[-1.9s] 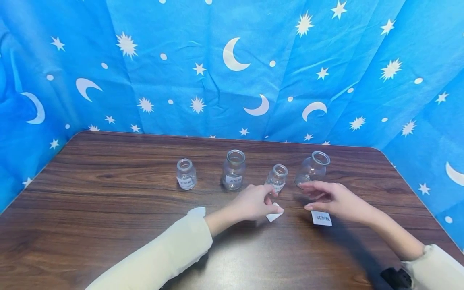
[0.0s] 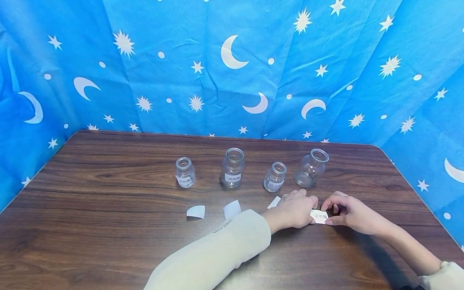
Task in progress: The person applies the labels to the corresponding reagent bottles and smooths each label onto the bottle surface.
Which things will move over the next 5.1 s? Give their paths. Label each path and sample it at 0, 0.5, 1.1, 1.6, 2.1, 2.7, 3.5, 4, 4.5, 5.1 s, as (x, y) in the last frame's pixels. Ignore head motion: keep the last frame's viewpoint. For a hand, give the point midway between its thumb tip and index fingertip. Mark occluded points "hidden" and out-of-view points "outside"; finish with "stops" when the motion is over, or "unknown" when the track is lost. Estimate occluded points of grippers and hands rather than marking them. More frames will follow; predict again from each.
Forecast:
white printed label: (319, 217) (319, 217) (320, 217) (319, 217) (320, 216) (320, 217) (324, 202) (322, 201) (317, 199) (314, 201)
left hand: (317, 216) (317, 218) (318, 215) (317, 216) (317, 216) (317, 217) (319, 199) (316, 195) (309, 193) (314, 199)
right hand: (326, 217) (326, 216) (326, 217) (327, 216) (328, 215) (330, 216) (334, 200) (333, 199) (335, 196) (323, 203)

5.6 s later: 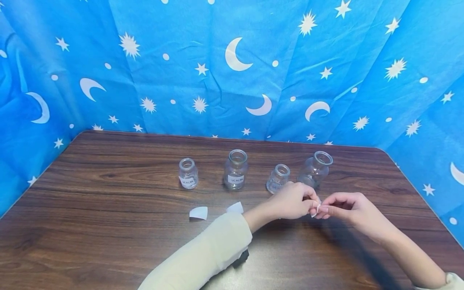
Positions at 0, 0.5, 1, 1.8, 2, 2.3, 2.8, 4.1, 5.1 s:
white printed label: (318, 209) (319, 209) (331, 211) (330, 208) (329, 205) (324, 201) (321, 200) (321, 186) (321, 183)
white label backing paper: hidden hidden (316, 206) (305, 208) (306, 210) stops
left hand: (318, 206) (318, 205) (311, 200) (304, 202) (310, 201) (318, 203) (320, 202) (314, 184) (318, 184)
right hand: (324, 209) (325, 209) (344, 214) (346, 213) (343, 210) (337, 206) (327, 199) (330, 188) (328, 186)

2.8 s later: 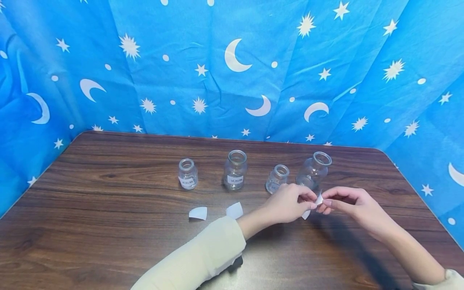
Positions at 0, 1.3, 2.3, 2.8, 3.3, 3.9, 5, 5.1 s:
white printed label: (320, 200) (320, 187) (320, 183) (319, 182) (318, 181) (317, 180) (321, 181) (321, 182)
left hand: (319, 202) (313, 184) (317, 185) (317, 187) (316, 187) (315, 187) (315, 172) (314, 172)
right hand: (326, 200) (329, 189) (327, 186) (326, 185) (326, 184) (325, 182) (329, 179) (329, 178)

